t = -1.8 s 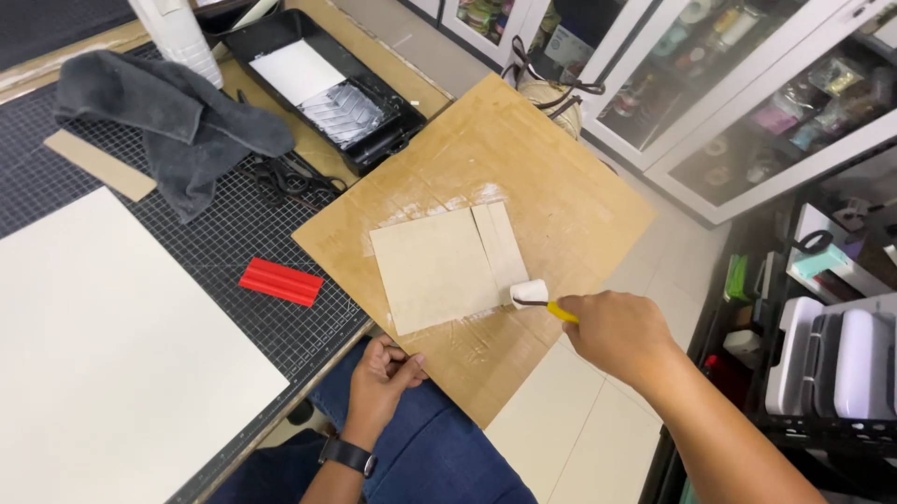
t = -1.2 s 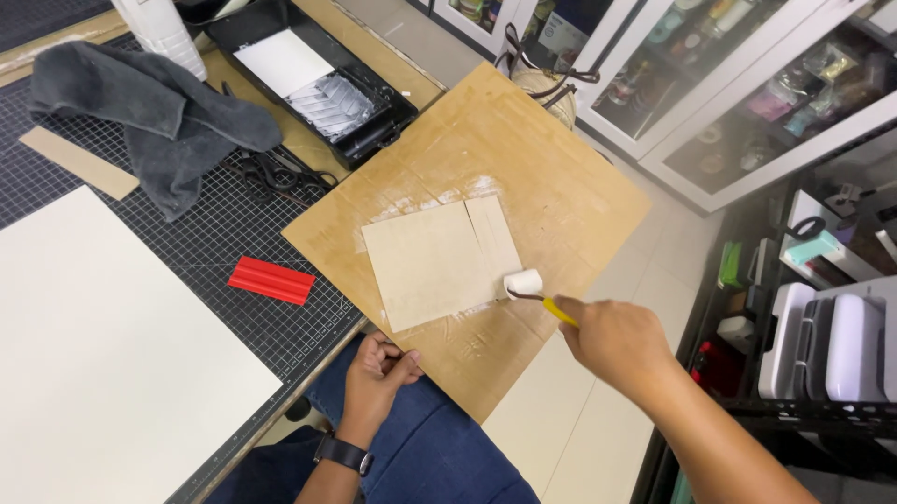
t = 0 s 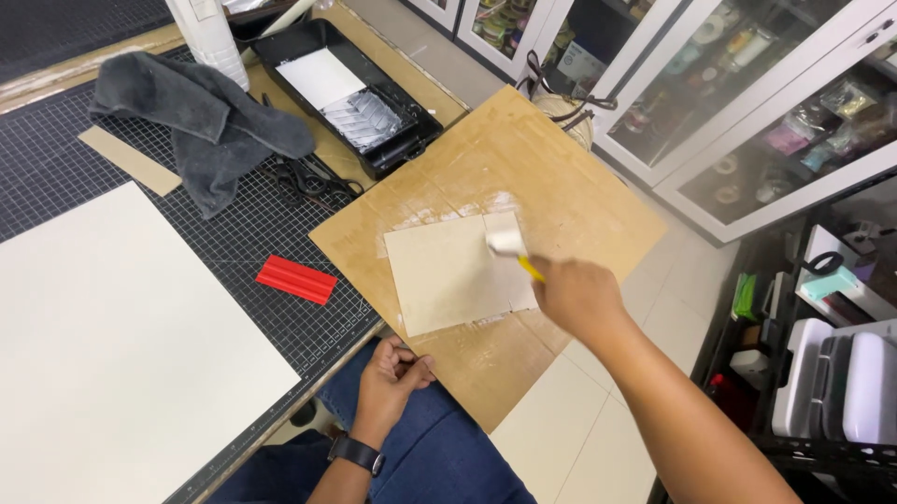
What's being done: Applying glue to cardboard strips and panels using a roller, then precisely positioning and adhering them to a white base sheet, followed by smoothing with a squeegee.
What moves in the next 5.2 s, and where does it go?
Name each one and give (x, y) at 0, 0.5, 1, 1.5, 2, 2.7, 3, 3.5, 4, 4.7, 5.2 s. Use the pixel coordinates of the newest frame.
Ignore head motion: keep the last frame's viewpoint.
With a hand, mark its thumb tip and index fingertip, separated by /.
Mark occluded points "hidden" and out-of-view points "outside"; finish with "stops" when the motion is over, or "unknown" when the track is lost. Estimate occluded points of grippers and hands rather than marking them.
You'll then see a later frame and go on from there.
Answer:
small glue roller with yellow handle: (520, 258) (541, 312) (507, 223) (518, 218) (571, 328) (370, 141) (376, 152) stops
narrow cardboard strip: (514, 228) (514, 228) (514, 228) (514, 228) (514, 228) (514, 228) (514, 228) (514, 228) (567, 186) (590, 179) (623, 169)
narrow cardboard strip: (506, 270) (506, 270) (506, 270) (506, 270) (506, 270) (506, 270) (506, 270) (506, 270) (518, 229) stops
left hand: (429, 359)/(414, 343) (428, 360)/(417, 343) (428, 361)/(409, 340) (427, 361)/(413, 340) (426, 361)/(407, 340) (409, 372)/(398, 347) (411, 312)/(409, 289) (492, 217)/(502, 197) (469, 209)/(470, 184) (493, 209)/(491, 178) (508, 229)/(517, 180)
right hand: (541, 282)/(534, 268) (561, 334)/(555, 318) (520, 248)/(519, 229) (530, 243)/(531, 227) (595, 346)/(589, 326) (380, 160)/(381, 142) (527, 251)/(524, 238) (536, 319)/(535, 309) (558, 266)/(554, 260) (575, 258)/(584, 250) (609, 256)/(620, 239)

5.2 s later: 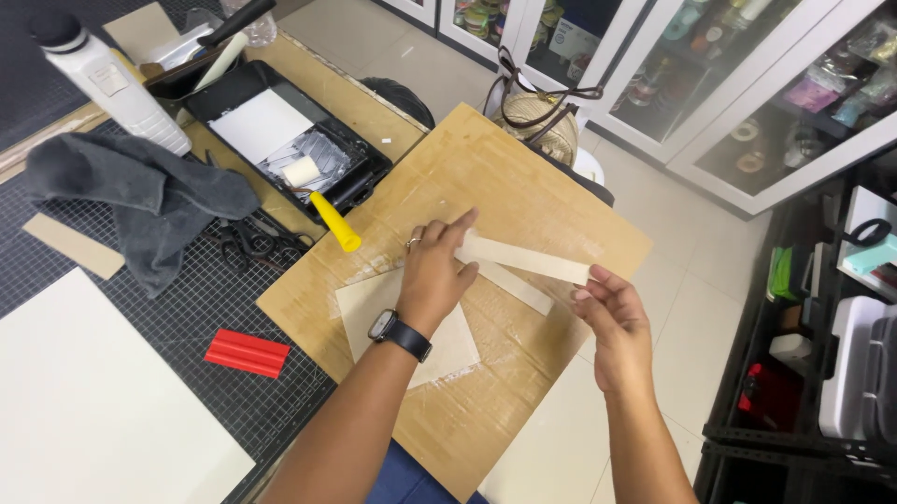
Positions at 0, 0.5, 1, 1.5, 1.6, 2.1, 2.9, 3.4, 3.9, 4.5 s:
narrow cardboard strip: (524, 259) (398, 347) outside outside outside outside outside outside outside outside
left hand: (472, 268)/(474, 215) (371, 400)/(359, 366) outside outside outside outside outside outside outside outside
right hand: (580, 296)/(594, 272) (431, 382)/(445, 334) outside outside outside outside outside outside outside outside

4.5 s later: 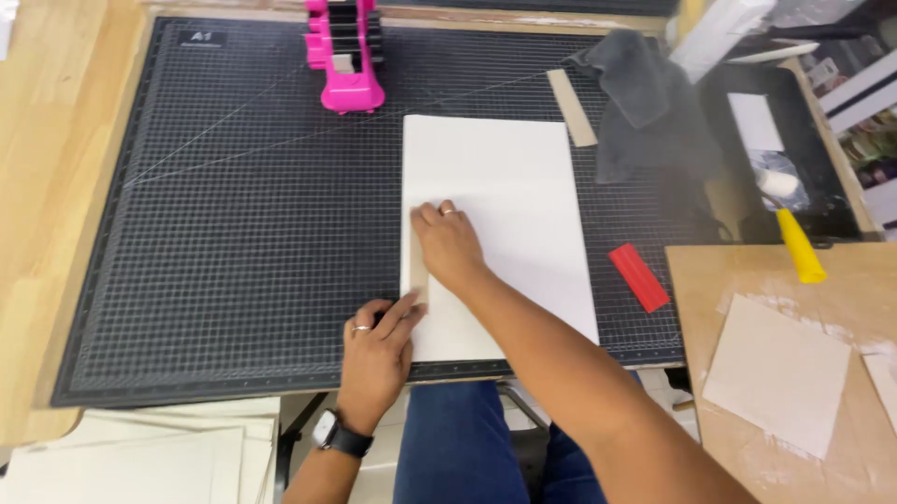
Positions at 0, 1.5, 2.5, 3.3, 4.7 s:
left hand: (404, 336)/(422, 308) (844, 443)/(843, 438) (724, 463)/(684, 463) (785, 448)/(787, 449) (717, 449)/(703, 454)
right hand: (431, 231)/(414, 211) (817, 452)/(797, 434) (794, 453)/(789, 446) (792, 465)/(783, 449) (780, 465)/(815, 494)

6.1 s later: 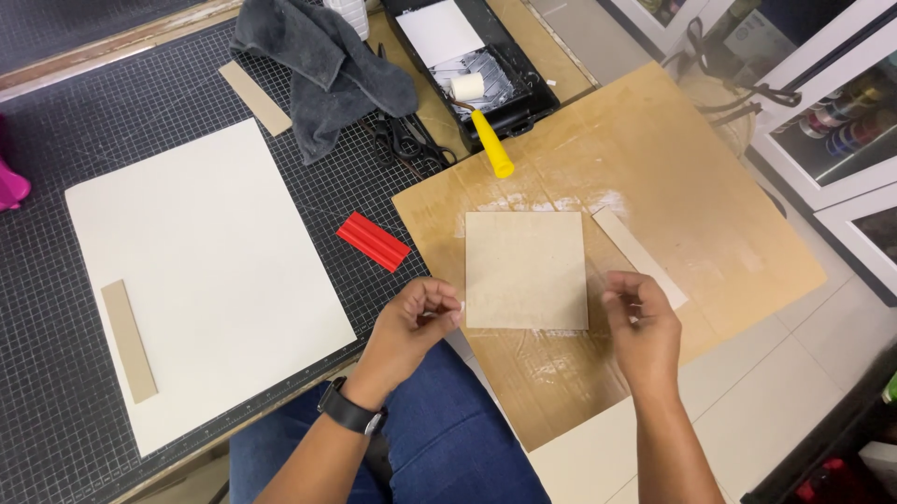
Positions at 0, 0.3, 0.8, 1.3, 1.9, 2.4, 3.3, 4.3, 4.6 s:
square cardboard panel: (526, 270) (526, 270) (524, 268) (529, 262) (309, 309) (80, 299) (174, 305) stops
left hand: (463, 315)/(458, 293) (452, 285)/(453, 274) (466, 287)/(462, 267) (457, 290)/(469, 259) (270, 377)/(225, 321) (35, 393)/outside (133, 348)/(136, 326) stops
right hand: (607, 295)/(611, 282) (596, 293)/(608, 274) (589, 292)/(589, 282) (613, 296)/(604, 277) (446, 273)/(445, 268) (239, 254)/(245, 243) (262, 282)/(264, 257) (259, 280)/(260, 256) (255, 280)/(257, 257)

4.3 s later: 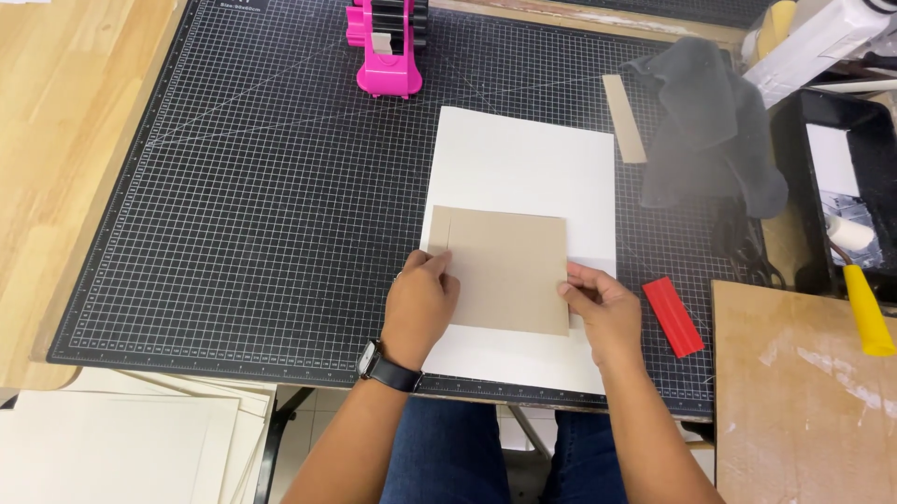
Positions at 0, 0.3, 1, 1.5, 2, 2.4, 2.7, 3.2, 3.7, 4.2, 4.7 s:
left hand: (444, 279)/(446, 259) (444, 278)/(445, 258) (439, 285)/(446, 260) (438, 287)/(446, 259) (437, 294)/(446, 260) (438, 305)/(445, 244) (443, 308)/(449, 241) (447, 309)/(451, 241) (446, 312)/(450, 242) (443, 322)/(451, 248) (445, 324)/(456, 238)
right hand: (561, 289)/(570, 268) (559, 288)/(567, 267) (555, 293)/(567, 268) (556, 293)/(566, 269) (549, 295)/(565, 274) (534, 302)/(565, 276) (528, 306)/(567, 275) (520, 305)/(567, 272) (518, 305)/(568, 274) (528, 295)/(565, 274) (530, 298)/(564, 274)

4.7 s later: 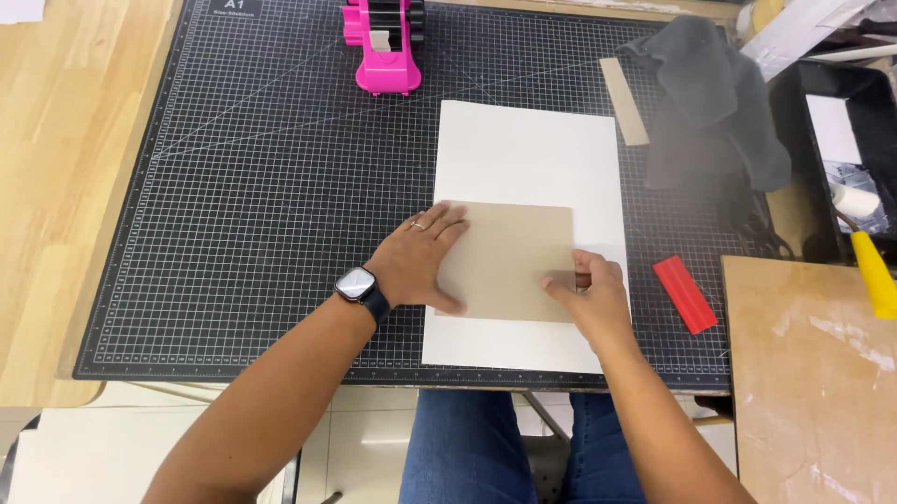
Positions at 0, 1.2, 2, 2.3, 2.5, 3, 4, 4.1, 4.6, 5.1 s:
narrow cardboard strip: hidden outside outside outside outside outside (708, 345) (679, 320) (592, 261) (585, 261)
left hand: (460, 316)/(465, 230) (465, 319)/(471, 223) (548, 248)/(546, 214) (539, 244)/(533, 203) (552, 243)/(545, 203) (882, 455)/outside (700, 365)/(699, 343) (670, 332)/(651, 289) (560, 236)/(563, 223) (561, 236)/(569, 224)
right hand: (543, 285)/(574, 259) (549, 314)/(584, 256) (613, 369)/(621, 332) outside outside outside (688, 381)/(697, 351) (661, 356)/(673, 327) (582, 284)/(593, 263) (578, 283)/(587, 261)

